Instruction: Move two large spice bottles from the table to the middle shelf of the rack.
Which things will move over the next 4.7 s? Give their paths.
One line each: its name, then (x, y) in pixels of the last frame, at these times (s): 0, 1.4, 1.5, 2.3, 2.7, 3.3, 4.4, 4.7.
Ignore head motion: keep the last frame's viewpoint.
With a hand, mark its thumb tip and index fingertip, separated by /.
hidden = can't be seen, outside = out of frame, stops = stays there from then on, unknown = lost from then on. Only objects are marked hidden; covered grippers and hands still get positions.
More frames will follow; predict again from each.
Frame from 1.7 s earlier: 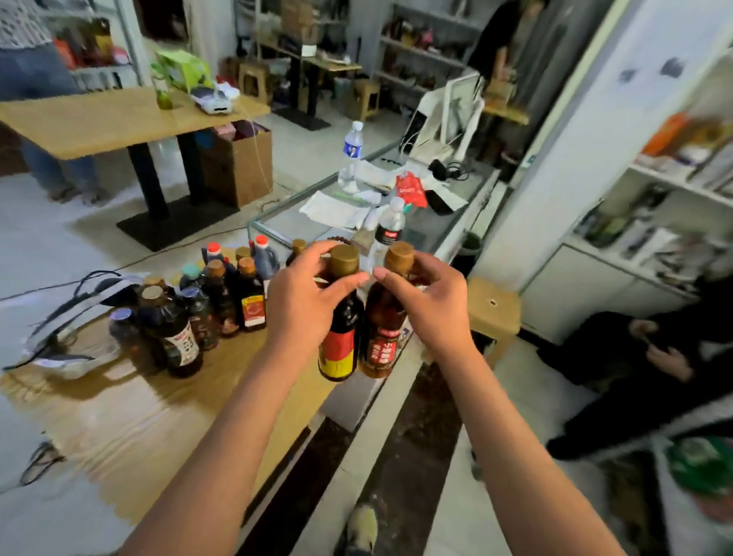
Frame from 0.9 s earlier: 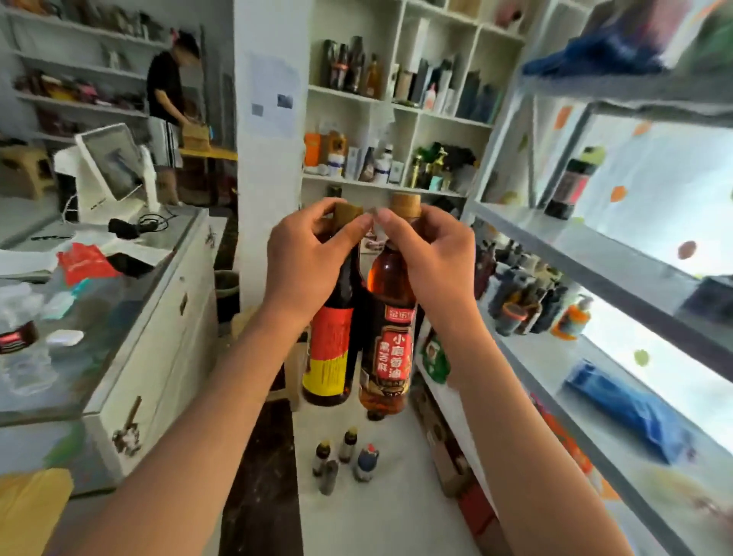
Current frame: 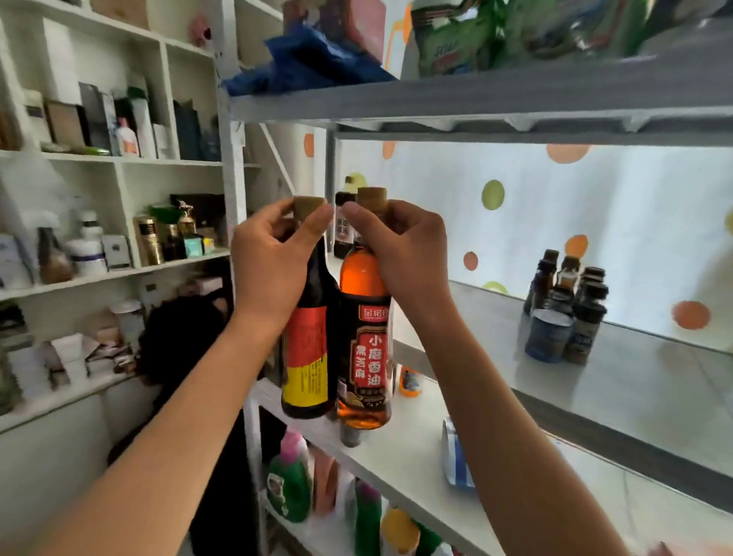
dark bottle with red and yellow label: (307, 321) (385, 266) (383, 264) (367, 247) (369, 236) (364, 231) stops
amber sesame oil bottle: (365, 319) (411, 263) (412, 265) (388, 245) (387, 234) stops
left hand: (333, 208)/(325, 203) (387, 284)/(381, 250) (387, 286)/(377, 251) (372, 272)/(364, 256) (374, 255)/(368, 243) (368, 249)/(354, 235) (359, 275)/(358, 276) (362, 297)/(363, 289)
right hand: (350, 205)/(354, 225) (413, 247)/(421, 249) (407, 273)/(422, 261) (383, 272)/(394, 250) (382, 256)/(389, 244) (380, 254)/(384, 243) (374, 272)/(381, 265) (372, 300)/(382, 294)

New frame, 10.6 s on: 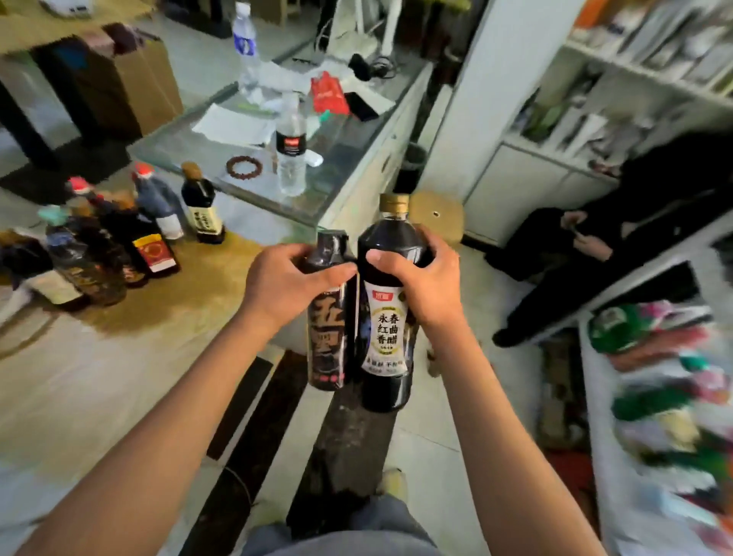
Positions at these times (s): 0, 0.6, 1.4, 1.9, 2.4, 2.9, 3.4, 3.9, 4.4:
short dark bottle with black cap and gold lettering: (330, 313) outside outside outside outside outside outside outside outside
large dark vinegar bottle with white label: (389, 307) outside outside outside outside outside outside outside outside
left hand: (358, 264)/(336, 259) outside outside outside outside outside outside outside outside
right hand: (372, 255)/(388, 237) outside outside outside outside outside outside outside outside

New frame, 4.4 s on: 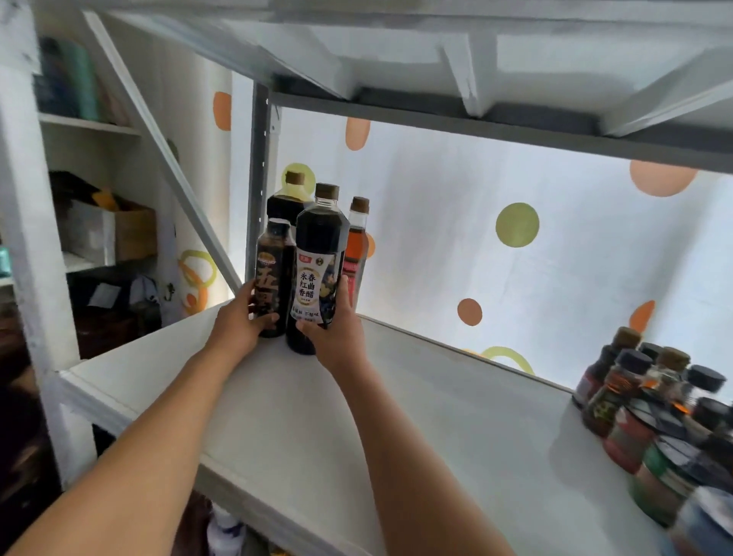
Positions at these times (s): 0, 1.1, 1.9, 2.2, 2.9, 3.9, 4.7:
short dark bottle with black cap and gold lettering: (273, 279) (257, 254) (256, 253) (258, 256) (226, 347) hidden hidden
large dark vinegar bottle with white label: (316, 272) (287, 245) (287, 246) (292, 249) (274, 332) hidden hidden
left hand: (276, 317)/(263, 281) (261, 293)/(256, 269) (264, 291)/(256, 264) (265, 313)/(253, 277) outside/(361, 548) unknown
right hand: (296, 324)/(337, 271) (273, 301)/(314, 268) (273, 301)/(313, 270) (281, 313)/(320, 290) outside unknown

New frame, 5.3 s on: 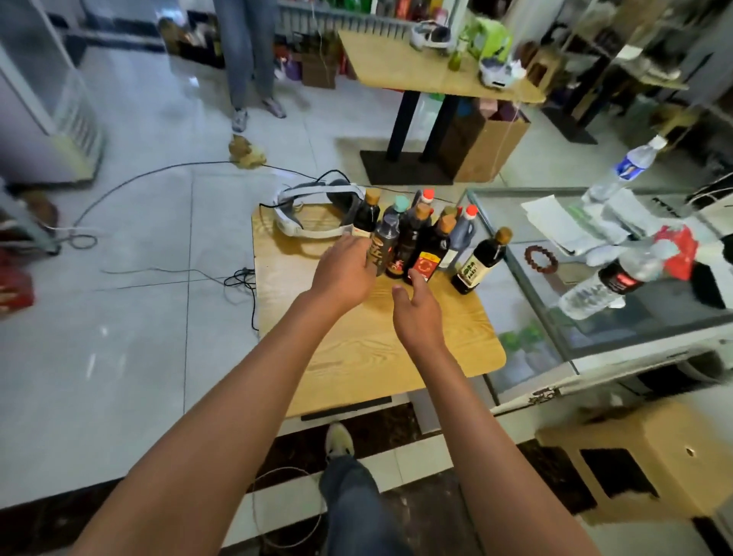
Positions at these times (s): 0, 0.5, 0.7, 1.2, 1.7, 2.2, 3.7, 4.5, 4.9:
short dark bottle with black cap and gold lettering: (383, 242) (383, 242) (382, 246) (382, 261) (399, 317) (559, 459) hidden hidden hidden
square vinegar bottle with red label and orange cap: (431, 250) (431, 250) (432, 251) (419, 268) (431, 330) (626, 521) hidden hidden hidden
left hand: (368, 261)/(371, 250) (394, 236)/(392, 207) (387, 240)/(391, 213) (397, 259)/(393, 242) (417, 308)/(412, 290) (657, 474)/(656, 457) unknown
right hand: (399, 283)/(411, 267) (430, 250)/(451, 243) (420, 243)/(439, 239) (407, 264)/(425, 259) (423, 317)/(450, 315) (637, 508)/(673, 520) unknown

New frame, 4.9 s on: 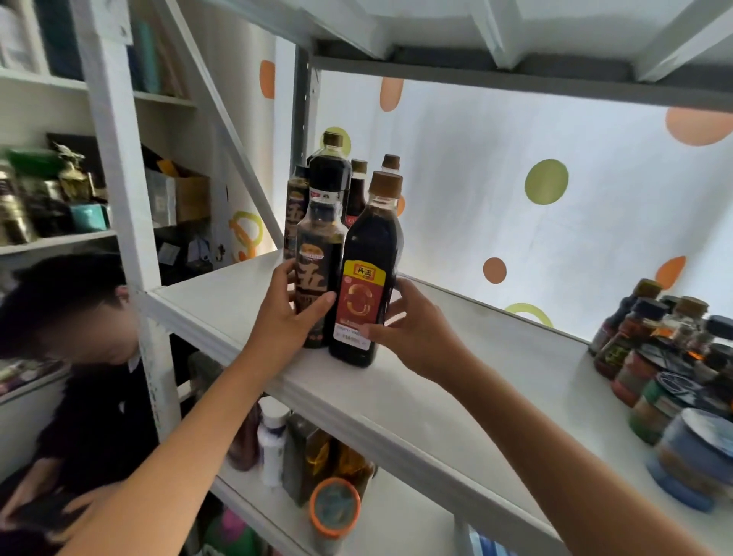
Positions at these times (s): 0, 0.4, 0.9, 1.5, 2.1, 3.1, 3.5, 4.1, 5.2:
short dark bottle with black cap and gold lettering: (316, 275) (302, 257) (281, 228) (282, 218) (286, 213) (279, 222) (279, 222) hidden hidden
square vinegar bottle with red label and orange cap: (366, 275) (373, 248) (361, 224) (356, 217) (359, 216) (356, 223) (356, 223) hidden hidden
left hand: (333, 292)/(309, 261) (316, 278)/(295, 248) (294, 247)/(272, 229) (288, 241)/(266, 226) (287, 239)/(264, 217) (311, 307)/(304, 303) (333, 496)/(328, 433) unknown
right hand: (360, 326)/(380, 274) (370, 290)/(384, 263) (360, 260)/(372, 240) (356, 255)/(372, 246) (357, 262)/(367, 252) (364, 323)/(370, 307) (363, 474)/(362, 412) outside unknown

